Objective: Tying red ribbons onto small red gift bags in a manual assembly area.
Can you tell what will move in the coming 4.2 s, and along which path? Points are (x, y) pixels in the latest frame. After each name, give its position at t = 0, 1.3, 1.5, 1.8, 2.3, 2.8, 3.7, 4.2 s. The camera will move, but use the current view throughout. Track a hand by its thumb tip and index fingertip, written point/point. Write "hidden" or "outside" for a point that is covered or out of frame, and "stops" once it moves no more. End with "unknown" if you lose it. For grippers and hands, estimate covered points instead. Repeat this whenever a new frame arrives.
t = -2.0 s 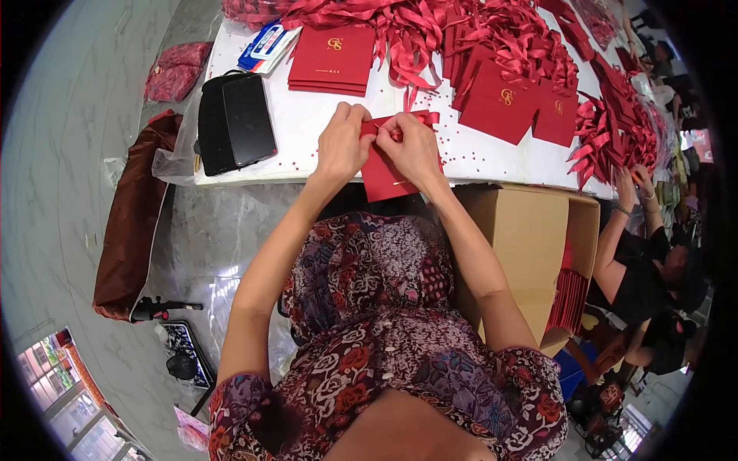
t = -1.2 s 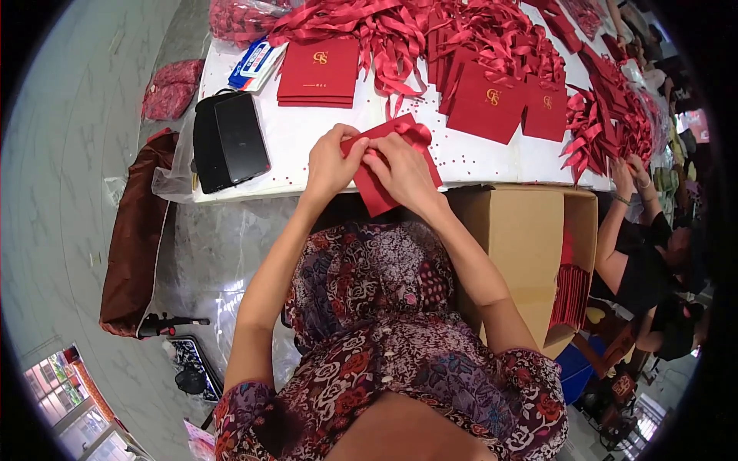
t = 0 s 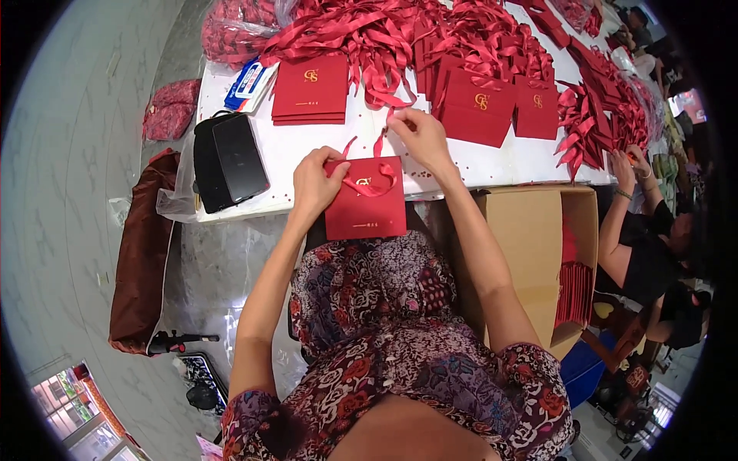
red gift bag with gold logo: (366, 198) (370, 197) (375, 181) (360, 180) (327, 168) (340, 188) (350, 184) (358, 171)
red satin ribbon: (371, 190) (383, 192) (395, 183) (392, 182) (384, 129) (366, 133) (364, 123) (364, 123)
red satin ribbon: hidden hidden hidden hidden hidden hidden (411, 97) (412, 117)
left hand: (349, 165)/(342, 162) (363, 155)/(357, 141) (353, 182)/(351, 161) (352, 196)/(340, 172) (319, 181)/(310, 160) (343, 215)/(354, 179) (361, 210)/(372, 175) (381, 152)/(384, 149)
right hand: (391, 123)/(393, 123) (382, 144)/(382, 141) (406, 127)/(403, 127) (403, 123)/(398, 126) (439, 121)/(440, 115) (389, 145)/(389, 122) (413, 120)/(420, 111) (393, 159)/(394, 150)

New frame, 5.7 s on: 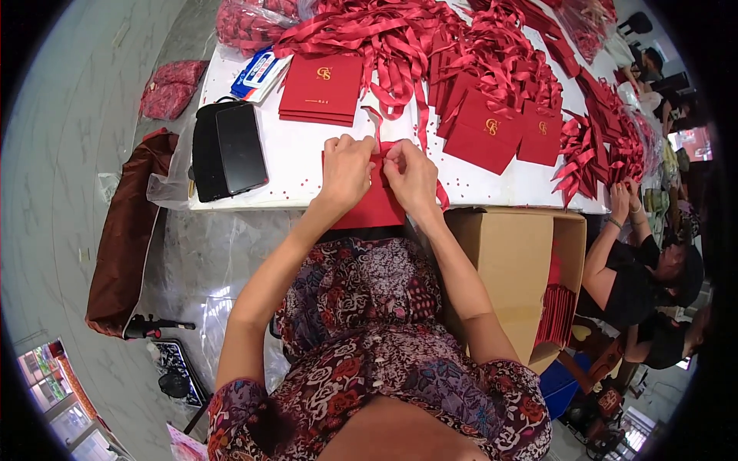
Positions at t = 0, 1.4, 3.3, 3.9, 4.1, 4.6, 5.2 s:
red gift bag with gold logo: (367, 194) (354, 200) (348, 181) (365, 195) (367, 195) (380, 187) (365, 197)
red satin ribbon: (436, 184) (396, 187) (374, 157) (369, 172) (372, 173) (390, 158) (365, 207)
left hand: (371, 164)/(372, 152) (378, 179)/(377, 169) (326, 165)/(312, 140) (341, 171)/(339, 154) (342, 168)/(341, 157) (349, 168)/(346, 159) (349, 173)/(347, 168)
right hand: (387, 161)/(393, 156) (383, 136)/(384, 142) (362, 169)/(363, 162) (355, 168)/(365, 166) (356, 170)/(365, 168) (354, 171)/(364, 172) (368, 159)/(371, 160)

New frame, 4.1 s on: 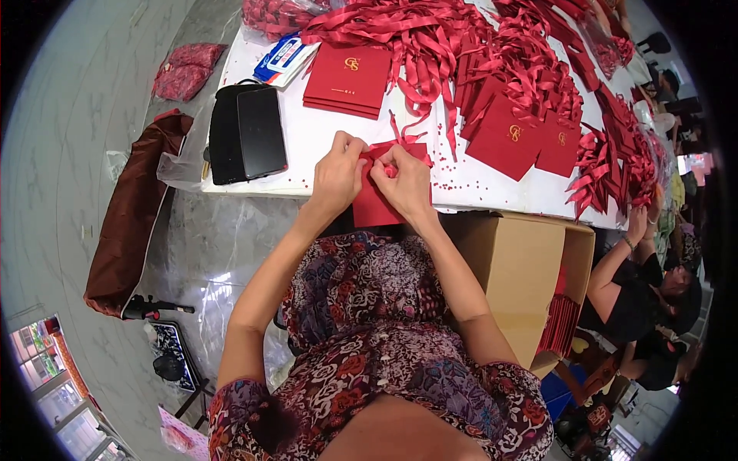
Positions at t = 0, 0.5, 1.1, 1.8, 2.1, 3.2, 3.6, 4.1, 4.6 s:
red gift bag with gold logo: (386, 190) (400, 183) (385, 193) (378, 205) (373, 203) (378, 202) (383, 189) (388, 208) (410, 159)
red satin ribbon: (392, 168) (413, 156) (386, 203) (393, 202) (393, 199) (398, 197) (399, 189) (410, 170) (431, 125)
left hand: (363, 161)/(363, 150) (370, 161)/(368, 152) (371, 167)/(369, 161) (372, 172)/(365, 168) (375, 162)/(364, 155) (378, 143)/(374, 143) (383, 147)/(379, 135) (383, 202)/(379, 177) (403, 152)/(394, 130)
right hand: (376, 165)/(386, 163) (375, 165)/(385, 166) (391, 154)/(394, 155) (390, 128)/(393, 131) (385, 144)/(400, 142) (392, 139)/(399, 139) (402, 131)/(402, 133) (421, 117)/(424, 119) (446, 164)/(456, 147)

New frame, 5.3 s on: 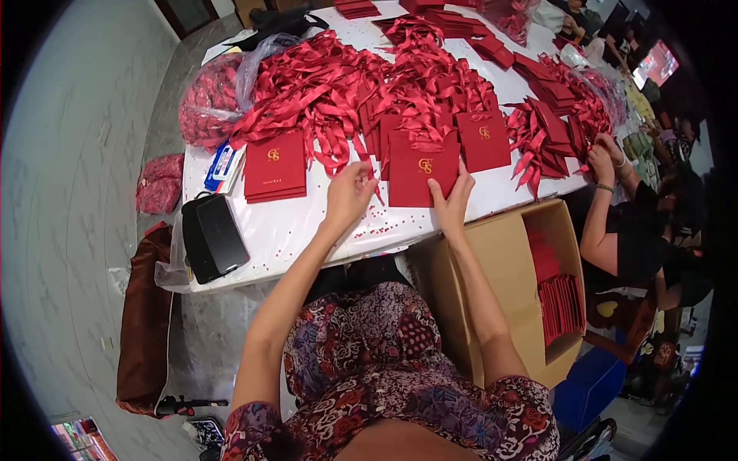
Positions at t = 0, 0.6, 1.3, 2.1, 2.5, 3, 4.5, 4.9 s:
red gift bag with gold logo: (274, 164) (274, 164) (274, 164) (274, 164) (274, 166) (288, 195) (328, 256) (330, 258)
red satin ribbon: hidden hidden hidden (334, 163) (343, 180) (353, 210) (383, 209) (380, 210)
left hand: (374, 182)/(367, 170) (385, 170)/(384, 169) (340, 151)/(337, 142) (281, 213)/(297, 204) (289, 204)/(283, 180) (295, 233)/(300, 214) (326, 232)/(320, 220) (329, 233)/(325, 219)
right hand: (431, 180)/(462, 161) (432, 181)/(462, 161) (440, 177)/(469, 157) (340, 179)/(341, 173) (362, 207)/(363, 204) (353, 200)/(363, 197) (337, 224)/(341, 220) (334, 224)/(338, 218)

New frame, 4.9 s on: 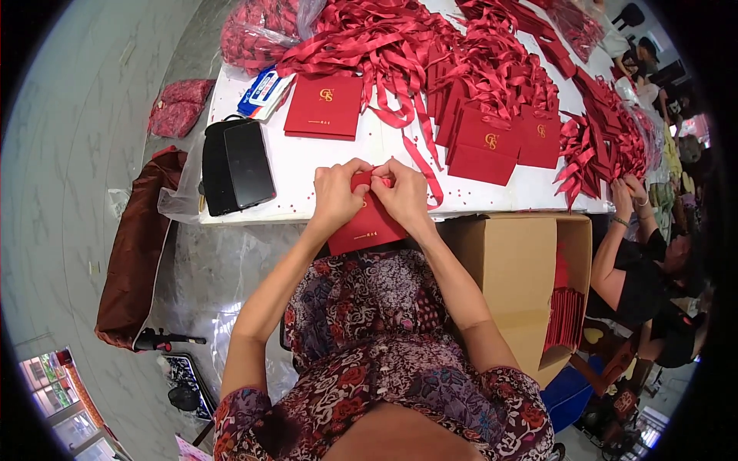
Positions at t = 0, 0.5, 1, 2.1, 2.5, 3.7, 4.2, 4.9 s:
red gift bag with gold logo: (363, 213) (346, 207) (354, 213) (341, 194) (334, 195) (362, 191) (372, 198) (381, 196)
red satin ribbon: (427, 175) (396, 197) (390, 202) (340, 152) (342, 162) (370, 146) (376, 175) (403, 170)
left hand: (366, 186)/(366, 170) (361, 189)/(367, 180) (365, 191)/(360, 180) (333, 139)/(341, 140) (334, 150)/(337, 142) (344, 181)/(326, 154) (347, 179)/(344, 163) (346, 176)/(347, 167)
right hand: (375, 177)/(380, 172) (381, 177)/(379, 179) (387, 151)/(386, 153) (341, 189)/(342, 183) (359, 175)/(361, 165) (367, 177)/(370, 173) (360, 175)/(366, 171) (360, 178)/(367, 175)

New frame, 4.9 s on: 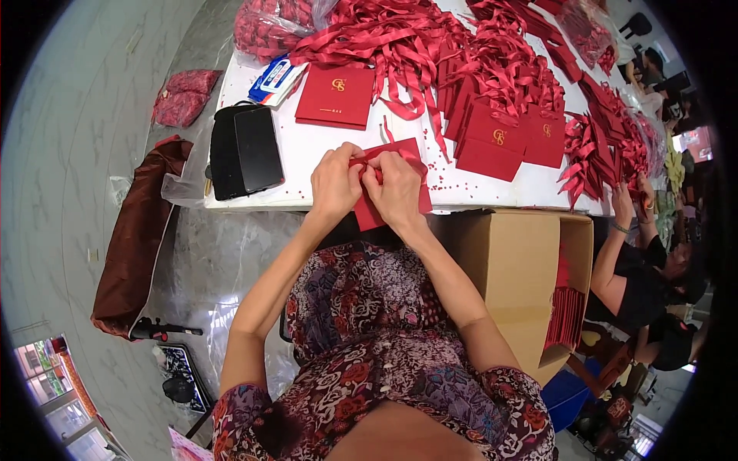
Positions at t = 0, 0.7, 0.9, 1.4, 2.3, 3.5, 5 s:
red gift bag with gold logo: (390, 186) (392, 181) (392, 177) (392, 182) (374, 204) (372, 211) (351, 188)
red satin ribbon: (412, 161) (408, 154) (408, 154) (411, 155) (382, 206) (379, 201) (379, 183)
left hand: (355, 165)/(356, 156) (353, 172)/(353, 165) (353, 172)/(354, 166) (357, 173)/(357, 167) (367, 170)/(367, 162) (368, 165)/(354, 158) (351, 208)/(341, 192)
right hand: (369, 168)/(376, 165) (367, 169)/(372, 162) (372, 171)/(376, 166) (371, 177)/(376, 173) (380, 160)/(379, 162) (382, 156)/(394, 157) (408, 134)/(403, 136)

